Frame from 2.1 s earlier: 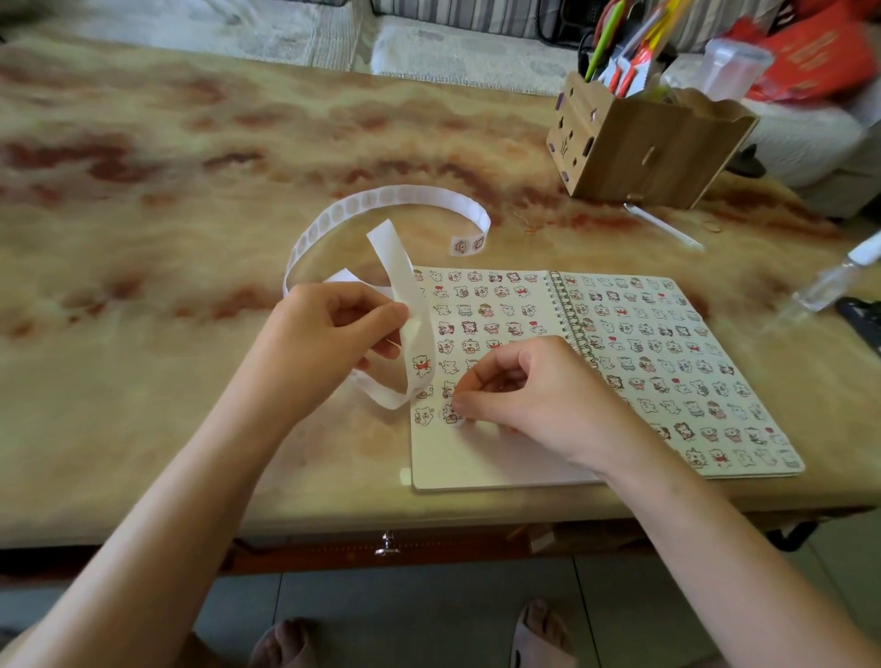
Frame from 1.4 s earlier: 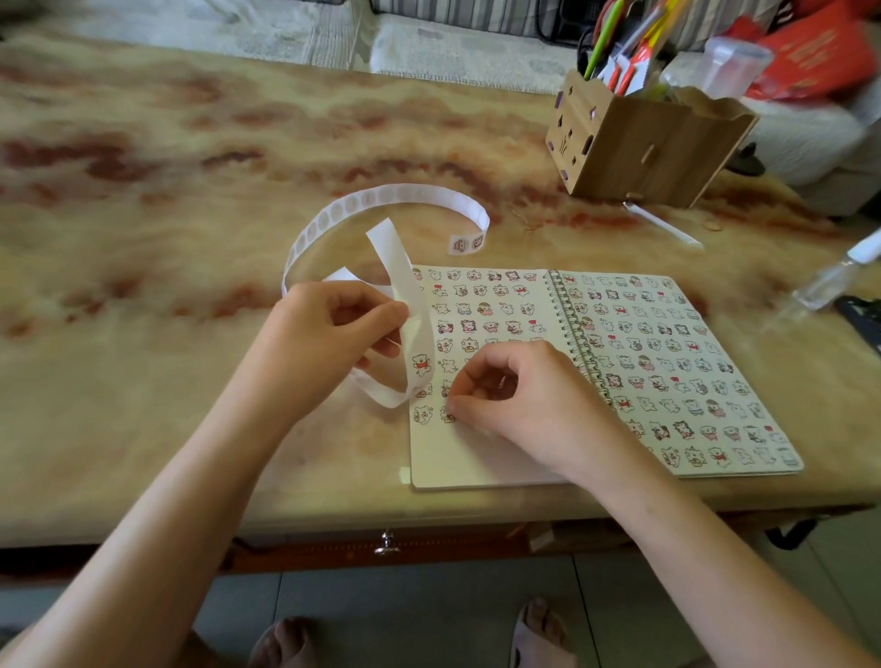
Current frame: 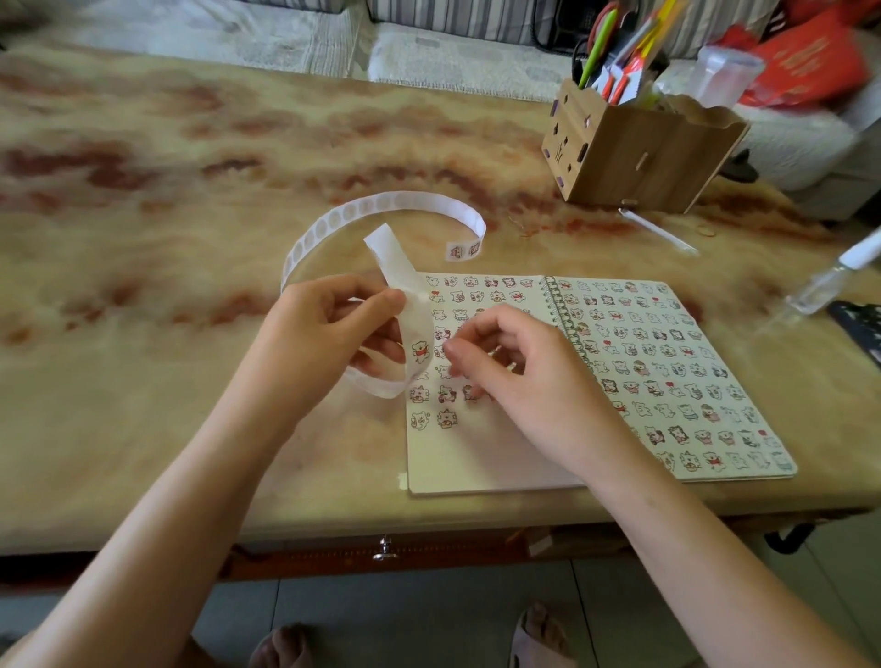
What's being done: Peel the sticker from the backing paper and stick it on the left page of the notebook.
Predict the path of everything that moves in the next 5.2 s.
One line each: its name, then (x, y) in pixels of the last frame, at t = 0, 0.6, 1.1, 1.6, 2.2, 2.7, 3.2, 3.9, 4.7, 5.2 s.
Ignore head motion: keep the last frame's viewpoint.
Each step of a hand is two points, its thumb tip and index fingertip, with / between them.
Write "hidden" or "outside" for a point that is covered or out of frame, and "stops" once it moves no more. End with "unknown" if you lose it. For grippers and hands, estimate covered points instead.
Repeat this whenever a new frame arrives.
white sticker backing strip: (405, 280) (424, 281) (378, 268) (378, 268) (379, 269) (405, 279) (393, 284) stops
round cartoon sticker with red bow: (420, 351) (433, 326) (433, 332) (434, 336) (430, 341) (429, 340) (475, 391) (475, 415) stops
round pale cartoon sticker: hidden (431, 360) (429, 365) (431, 368) (429, 371) (430, 370) (419, 373) stops
left hand: (397, 297)/(407, 315) (429, 306)/(434, 324) (436, 317)/(436, 325) (430, 303)/(440, 326) (424, 306)/(434, 331) (421, 309)/(427, 335) (406, 309)/(412, 335) stops
right hand: (443, 347)/(448, 348) (435, 333)/(446, 312) (444, 330)/(439, 325) (444, 331)/(441, 324) (440, 333)/(443, 329) (437, 337)/(437, 337) (474, 389)/(479, 388) (470, 407)/(473, 410) (461, 409)/(484, 395) (454, 400)/(489, 382)

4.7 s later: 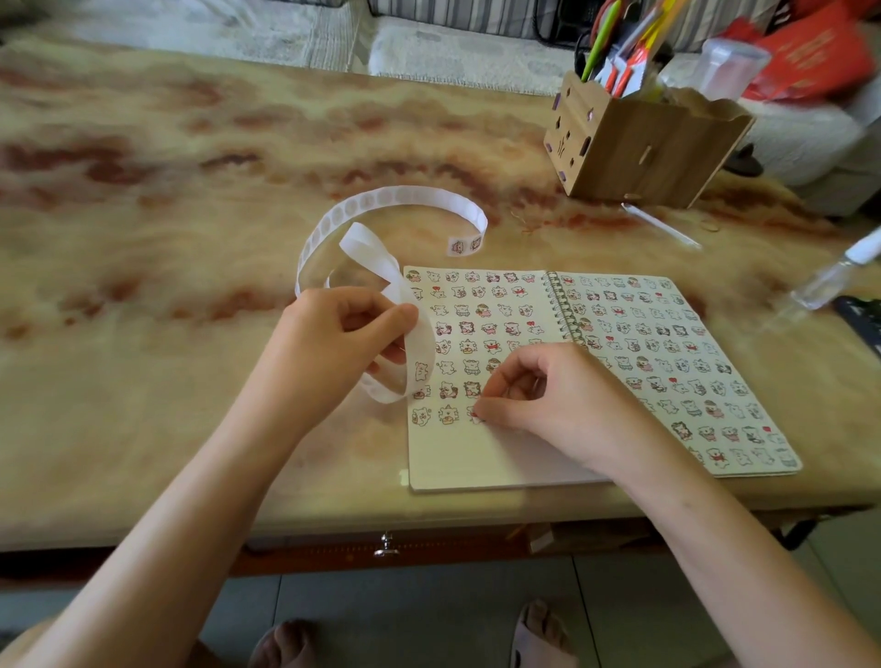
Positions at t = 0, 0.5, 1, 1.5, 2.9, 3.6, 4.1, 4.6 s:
white sticker backing strip: (395, 278) (396, 278) (398, 276) (414, 265) (388, 264) stops
round pale cartoon sticker: (421, 370) (423, 372) (424, 364) (426, 338) (442, 340) (509, 403) (506, 411) (503, 412)
left hand: (408, 306)/(414, 333) (410, 307)/(416, 333) (410, 300)/(422, 325) (411, 273)/(427, 299) (438, 308)/(445, 330) (422, 314)/(425, 340) stops
right hand: (462, 405)/(486, 391) (456, 396)/(491, 378) (476, 387)/(491, 380) (433, 342)/(444, 320) (442, 331)/(448, 331) (500, 399)/(505, 394) (491, 406)/(498, 403) (489, 409)/(500, 406)

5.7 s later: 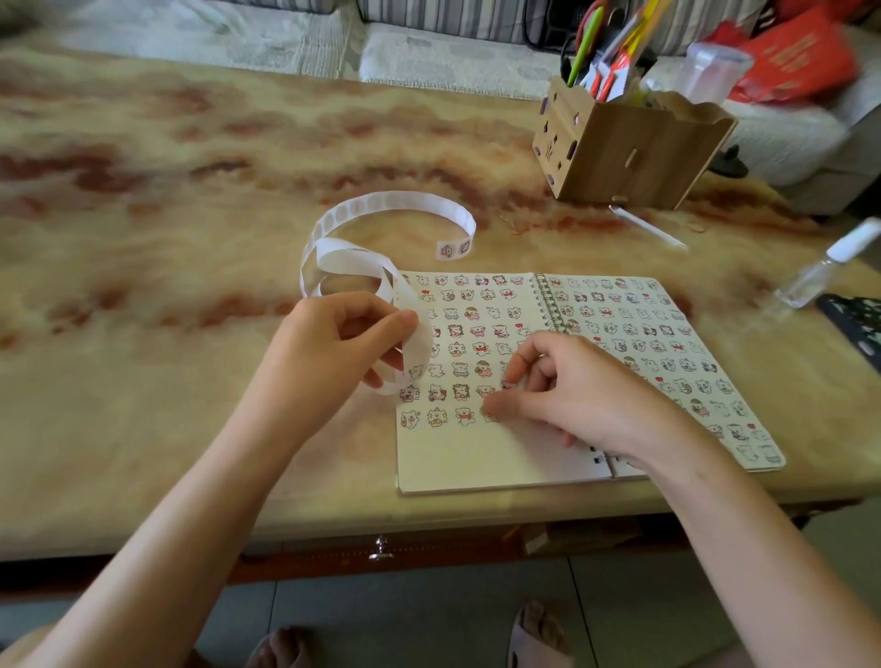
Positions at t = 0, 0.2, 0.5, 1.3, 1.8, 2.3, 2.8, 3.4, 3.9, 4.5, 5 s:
white sticker backing strip: (383, 269) (383, 267) (404, 271) (413, 274) (426, 275) (407, 268) (408, 272) stops
round cartoon animal sticker: hidden hidden (426, 352) (439, 331) (441, 339) (498, 352) (522, 408) (519, 411) stops
left hand: (409, 312)/(416, 334) (407, 310)/(417, 328) (408, 294)/(421, 312) (424, 302)/(435, 325) (433, 314)/(438, 330) (417, 319)/(425, 336) (427, 338)/(432, 359) stops
right hand: (472, 400)/(500, 380) (478, 409)/(498, 385) (466, 338)/(471, 336) (444, 331)/(445, 316) (444, 333)/(446, 332) (498, 353)/(498, 348) (511, 399)/(517, 402) (505, 403)/(514, 408) (500, 405)/(514, 403) (489, 400)/(528, 382) (505, 408)/(530, 386)

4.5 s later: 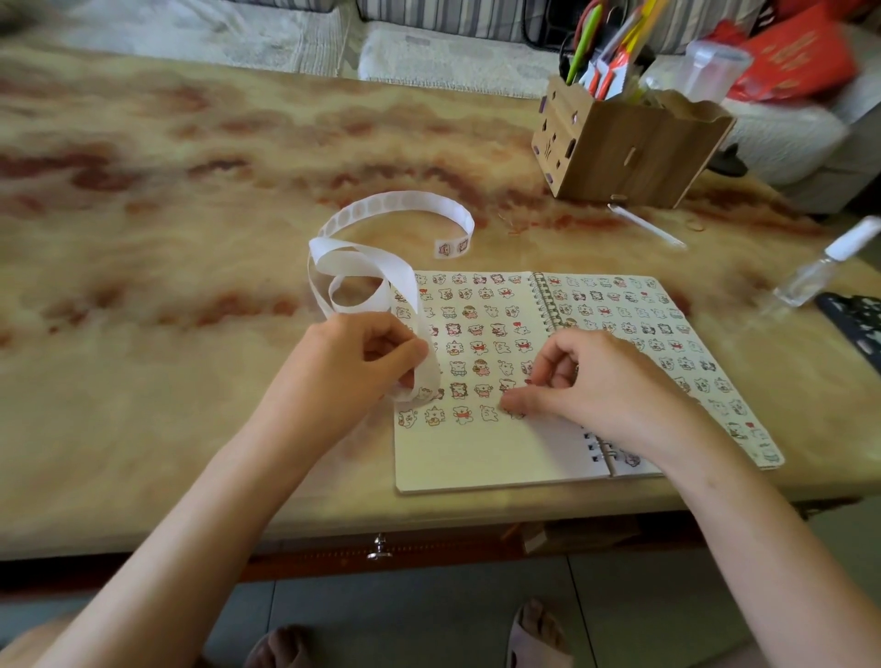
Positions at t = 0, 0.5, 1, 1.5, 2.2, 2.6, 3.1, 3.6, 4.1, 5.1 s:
white sticker backing strip: (403, 274) (404, 274) (418, 275) (436, 275) (425, 275) (429, 276) (434, 277) (390, 258) (407, 270) (407, 271)
round cartoon animal sticker: hidden hidden (433, 353) (449, 334) (449, 341) (448, 340) (447, 342) (457, 333) (545, 398) (542, 409)
left hand: (422, 343)/(424, 360) (424, 341)/(425, 361) (418, 302)/(428, 319) (435, 306)/(442, 328) (444, 314)/(452, 332) (444, 315)/(448, 330) (438, 318)/(447, 334) (426, 322)/(434, 340) (431, 347)/(429, 369) (430, 348)/(429, 370)
right hand: (487, 399)/(526, 381) (503, 407)/(528, 384) (437, 356)/(449, 337) (455, 330)/(456, 317) (451, 338)/(452, 323) (451, 336)/(452, 324) (448, 338)/(449, 330) (459, 333)/(463, 331) (535, 387)/(540, 391) (531, 399)/(537, 404)

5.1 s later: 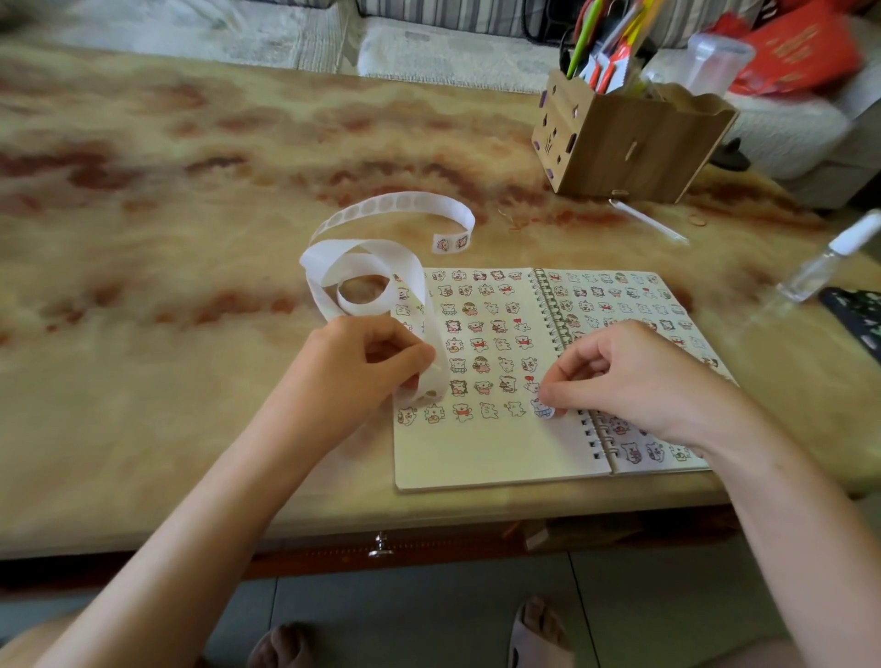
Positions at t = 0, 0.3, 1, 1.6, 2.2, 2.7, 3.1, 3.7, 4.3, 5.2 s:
white sticker backing strip: (406, 267) (407, 268) (406, 267) (406, 267) (406, 267) (418, 267) (400, 266) (402, 260) (392, 279) (400, 276)
round reddish cartoon sticker: hidden hidden (429, 396) (429, 396) (430, 395) (435, 342) (448, 335) (446, 345) (549, 370) (568, 405)
left hand: (429, 345)/(428, 367) (429, 346)/(428, 368) (431, 345)/(430, 367) (429, 347)/(428, 369) (428, 345)/(427, 369) (416, 291)/(430, 307) (438, 309)/(447, 328) (435, 314)/(443, 331) (431, 334)/(439, 353) (431, 340)/(434, 368)
right hand: (531, 396)/(537, 401) (527, 401)/(536, 401) (517, 392)/(550, 377) (536, 402)/(550, 379) (531, 375)/(549, 373) (442, 343)/(458, 318) (450, 331)/(452, 318) (447, 338)/(448, 335) (546, 365)/(546, 362) (552, 392)/(562, 400)

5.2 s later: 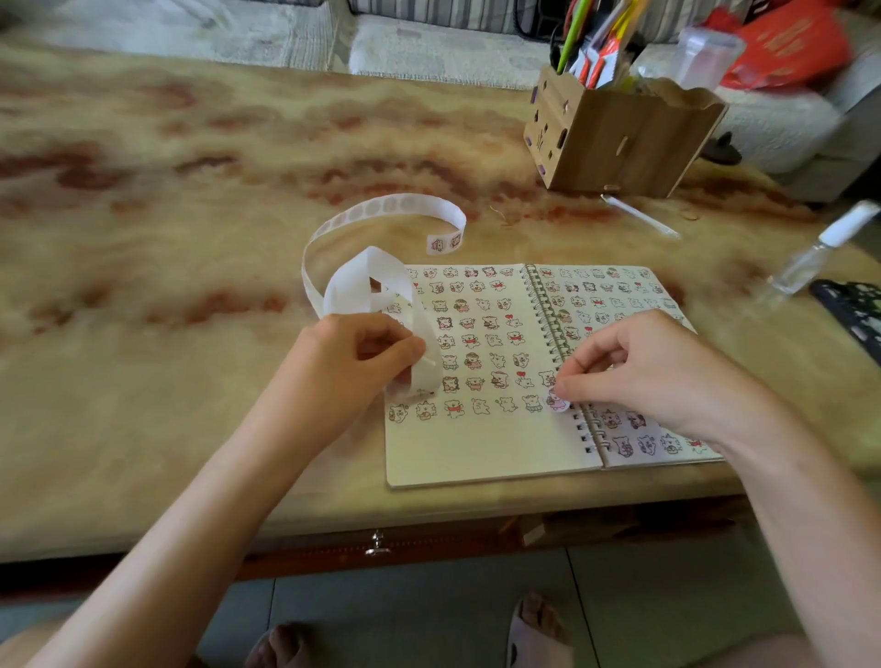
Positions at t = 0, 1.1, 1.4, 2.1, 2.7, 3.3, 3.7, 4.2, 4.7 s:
white sticker backing strip: (390, 273) (390, 273) (389, 273) (388, 272) (388, 273) (403, 278) (397, 283) (399, 285) (397, 292)
left hand: (422, 337)/(424, 365) (421, 338)/(423, 364) (419, 337)/(424, 363) (419, 338)/(421, 364) (419, 338)/(421, 364) (399, 284)/(420, 307) (414, 303)/(422, 325) (416, 309)/(421, 329) (412, 312)/(420, 334)
right hand: (544, 387)/(553, 394) (551, 387)/(552, 397) (538, 394)/(555, 388) (546, 397)/(563, 362) (547, 356)/(564, 340) (426, 345)/(440, 326) (428, 333)/(428, 317) (431, 334)/(428, 319) (436, 333)/(431, 323)

